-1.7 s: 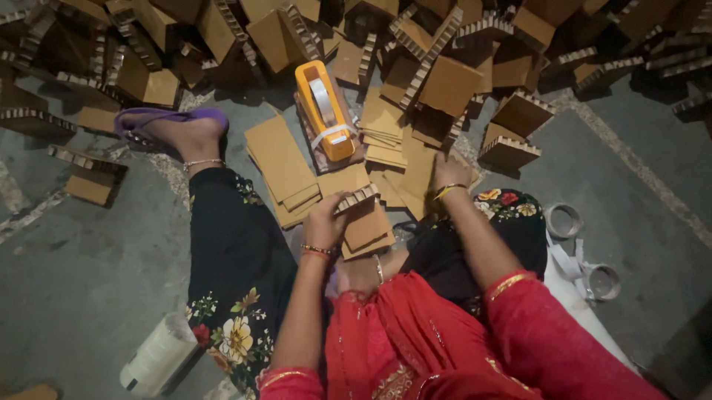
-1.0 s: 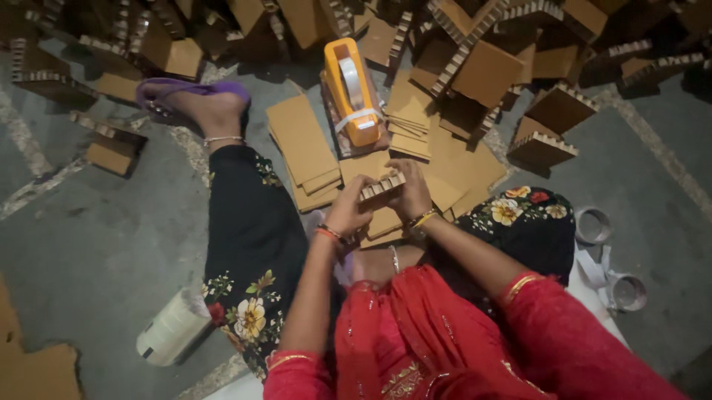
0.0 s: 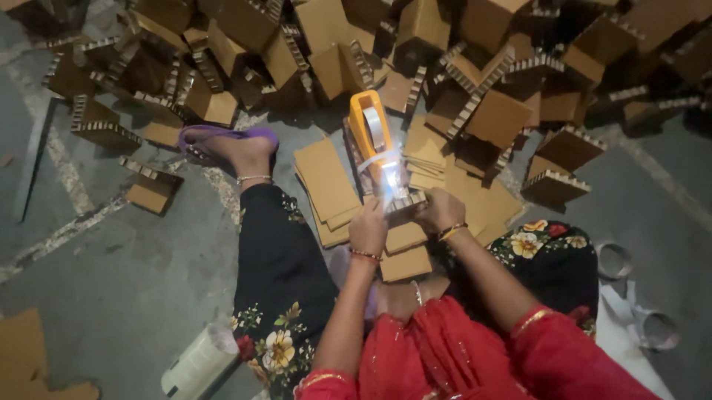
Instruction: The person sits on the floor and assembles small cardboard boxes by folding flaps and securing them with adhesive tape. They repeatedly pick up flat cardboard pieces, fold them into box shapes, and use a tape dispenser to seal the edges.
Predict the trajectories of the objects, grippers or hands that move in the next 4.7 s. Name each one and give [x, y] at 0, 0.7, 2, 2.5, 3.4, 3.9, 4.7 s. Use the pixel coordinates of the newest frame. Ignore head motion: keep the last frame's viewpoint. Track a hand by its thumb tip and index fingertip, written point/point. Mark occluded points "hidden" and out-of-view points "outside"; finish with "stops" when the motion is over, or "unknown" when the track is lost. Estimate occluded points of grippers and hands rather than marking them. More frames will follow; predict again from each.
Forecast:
L-shaped honeycomb cardboard piece: [404, 218] [407, 224] [394, 211] [399, 214] [393, 205] [393, 200] [395, 199]
left hand: [380, 214]/[388, 196] [392, 230]/[400, 217] [382, 210]/[382, 191] [376, 209]/[384, 196] [384, 216]/[379, 187] [383, 210]/[380, 188] [382, 207]/[381, 187]
right hand: [417, 208]/[426, 202] [410, 195]/[403, 190] [393, 181]/[392, 186] [396, 191]/[393, 184] [399, 205]/[399, 191] [398, 174]/[399, 182] [385, 179]/[391, 180]

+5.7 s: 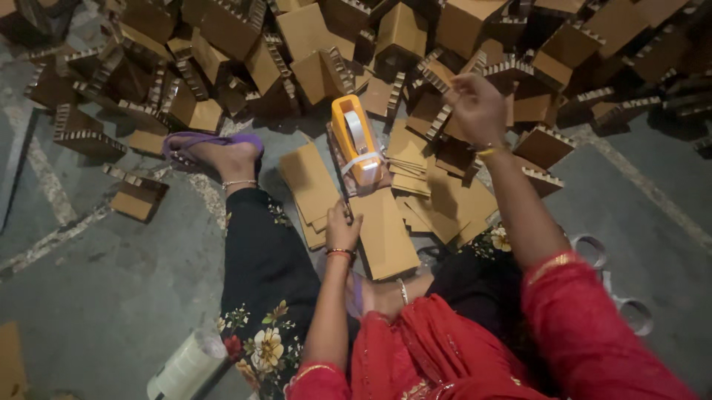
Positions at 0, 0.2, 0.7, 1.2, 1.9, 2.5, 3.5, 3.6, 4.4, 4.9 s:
L-shaped honeycomb cardboard piece: [478, 116] [478, 116] [405, 258] [386, 247] [385, 237] [385, 223] [386, 219] [385, 215] [390, 220] [382, 208]
left hand: [360, 216]/[342, 197] [362, 219]/[346, 192] [361, 219]/[348, 197] [361, 218]/[348, 197] [369, 235]/[374, 214] [370, 223]/[366, 203] [365, 217]/[371, 196] [365, 216]/[372, 194] [370, 213]/[379, 196] [363, 215]/[365, 200]
right hand: [439, 116]/[448, 92] [472, 142]/[466, 97] [409, 235]/[395, 224] [404, 230]/[389, 223] [405, 211]/[398, 201] [435, 230]/[442, 197] [374, 153]/[378, 150] [369, 154]/[374, 154] [378, 186]/[382, 190] [409, 188]/[399, 185]

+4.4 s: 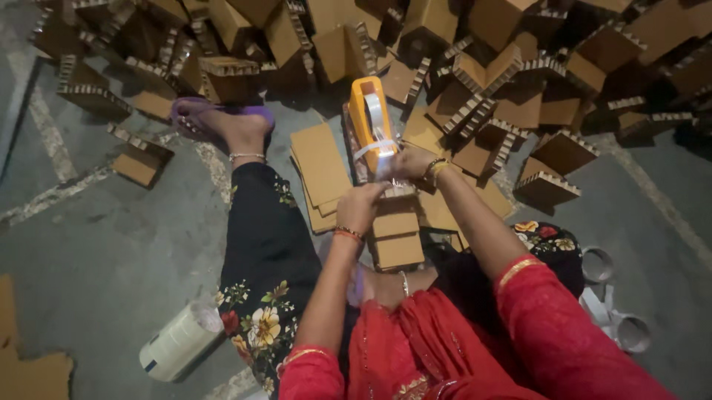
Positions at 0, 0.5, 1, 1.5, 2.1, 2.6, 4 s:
L-shaped honeycomb cardboard piece: [395, 208] [389, 196] [395, 207] [395, 204] [396, 198] [395, 198] [396, 191]
left hand: [375, 199]/[387, 183] [370, 201]/[374, 185] [376, 212]/[347, 177] [371, 205]/[382, 185] [374, 195]/[381, 176] [374, 198]/[385, 181] [382, 200]/[380, 176]
right hand: [385, 172]/[388, 177] [418, 177]/[407, 173] [399, 197]/[394, 177] [389, 140]/[390, 136] [398, 190]/[415, 185] [395, 172]/[402, 174] [405, 195]/[409, 192]

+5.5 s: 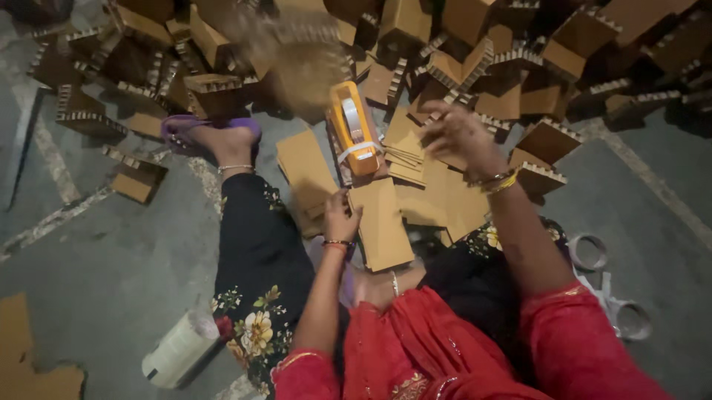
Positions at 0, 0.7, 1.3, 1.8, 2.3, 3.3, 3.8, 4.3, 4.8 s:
L-shaped honeycomb cardboard piece: hidden [474, 148] [394, 244] [384, 245] [387, 226] [384, 225] [388, 236] [388, 227] [386, 214]
square flat cardboard sheet: hidden hidden hidden hidden [451, 205] [438, 191] [395, 222] hidden hidden
left hand: [359, 207]/[347, 191] [357, 211]/[349, 197] [355, 202]/[352, 190] [370, 204]/[370, 195] [373, 225]/[373, 206] [370, 224]/[372, 204] [371, 222]/[370, 203] [374, 231]/[378, 209] [368, 213]/[378, 193]
right hand: [438, 128]/[429, 119] [469, 163]/[485, 145] [418, 228]/[408, 216] [404, 230]/[388, 217] [431, 180]/[439, 169] [452, 184]/[463, 171] [411, 218]/[416, 200] [390, 220]/[394, 206] [371, 148]/[375, 148]

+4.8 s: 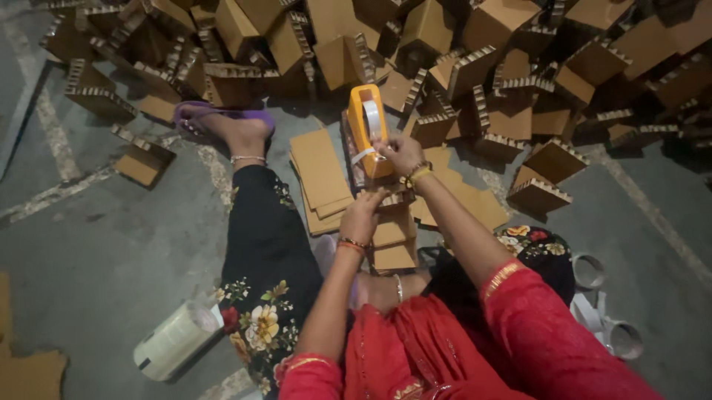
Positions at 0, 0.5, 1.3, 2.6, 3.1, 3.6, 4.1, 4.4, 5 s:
L-shaped honeycomb cardboard piece: [393, 216] [396, 215] [397, 232] [392, 212] [391, 212] [398, 213] [391, 203] [390, 208] [395, 205]
left hand: [375, 213]/[386, 194] [378, 211]/[387, 192] [384, 231]/[390, 219] [372, 209]/[377, 192] [368, 206]/[378, 191] [385, 213]/[395, 201] [382, 210]/[381, 184] [380, 214]/[379, 191] [380, 214]/[378, 192]
right hand: [381, 150]/[385, 150] [407, 208]/[417, 198] [411, 198]/[405, 192] [395, 173]/[391, 182] [394, 188]/[395, 175] [401, 189]/[404, 179] [401, 201]/[400, 189] [381, 152]/[384, 152] [402, 207]/[407, 191]

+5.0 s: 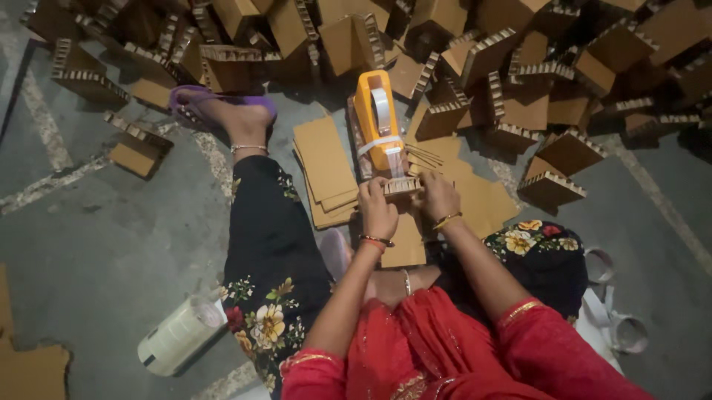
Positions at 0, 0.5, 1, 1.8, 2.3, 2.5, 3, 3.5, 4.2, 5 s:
L-shaped honeycomb cardboard piece: [402, 194] [401, 195] [446, 223] hidden hidden hidden hidden hidden hidden hidden
L-shaped honeycomb cardboard piece: [439, 119] [439, 119] [439, 119] [442, 120] [401, 217] [407, 232] [396, 233] [394, 230] [397, 219] [397, 219]
left hand: [386, 204]/[384, 181] [389, 206]/[389, 184] [406, 206]/[412, 193] [379, 212]/[369, 182] [376, 203]/[364, 181] [376, 209]/[364, 180] [386, 194]/[379, 184] [390, 226]/[387, 206] [385, 213]/[385, 195] [390, 230]/[390, 198]
right hand: [408, 197]/[414, 180] [396, 174]/[393, 176] [458, 215]/[455, 194] [441, 142]/[441, 135] [410, 222]/[408, 197] [407, 215]/[398, 204] [402, 225]/[391, 208] [402, 215]/[399, 193] [462, 175]/[481, 149] [406, 214]/[418, 189]

